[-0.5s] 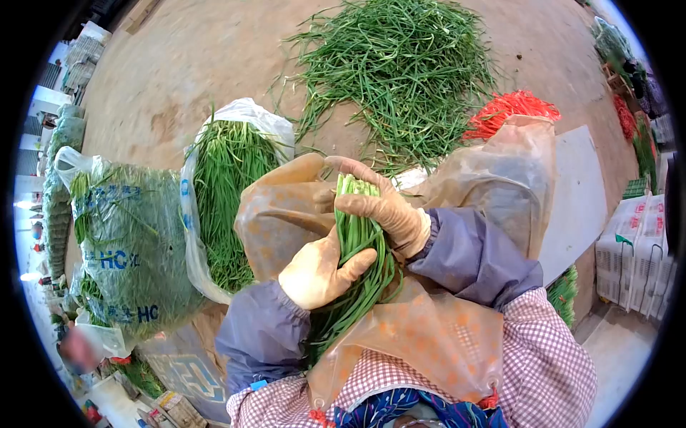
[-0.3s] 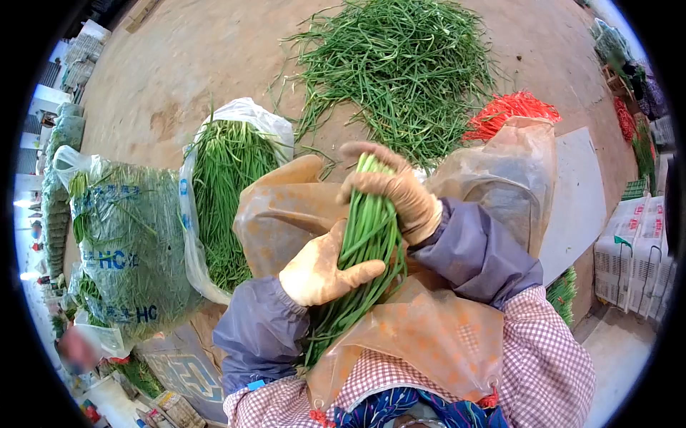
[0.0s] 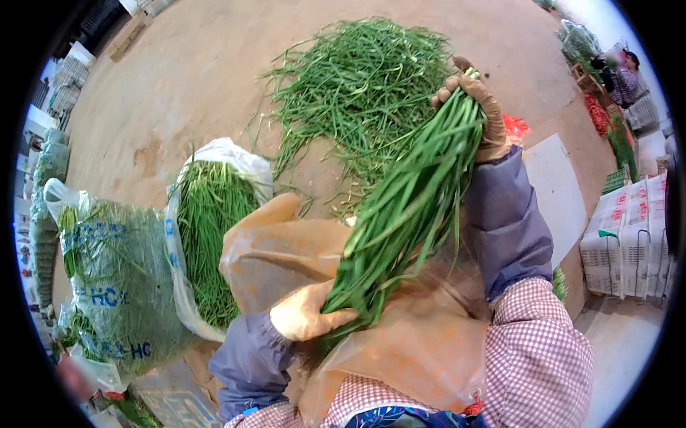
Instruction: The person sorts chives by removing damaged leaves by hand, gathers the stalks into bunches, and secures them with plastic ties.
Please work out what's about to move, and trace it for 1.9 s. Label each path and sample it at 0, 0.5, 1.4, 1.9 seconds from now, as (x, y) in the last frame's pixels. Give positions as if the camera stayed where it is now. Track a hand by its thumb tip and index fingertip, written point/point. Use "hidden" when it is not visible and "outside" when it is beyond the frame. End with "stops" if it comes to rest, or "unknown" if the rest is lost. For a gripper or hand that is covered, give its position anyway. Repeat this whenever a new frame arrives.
bunch of green chives: (407, 203) (414, 176) (416, 177) (402, 181)
left hand: (355, 314)/(357, 287) (325, 246)/(331, 237) (368, 186)/(363, 179) (347, 198)/(342, 189)
right hand: (464, 82)/(452, 63) (485, 86)/(481, 72) (453, 101)/(449, 86) (424, 115)/(429, 101)

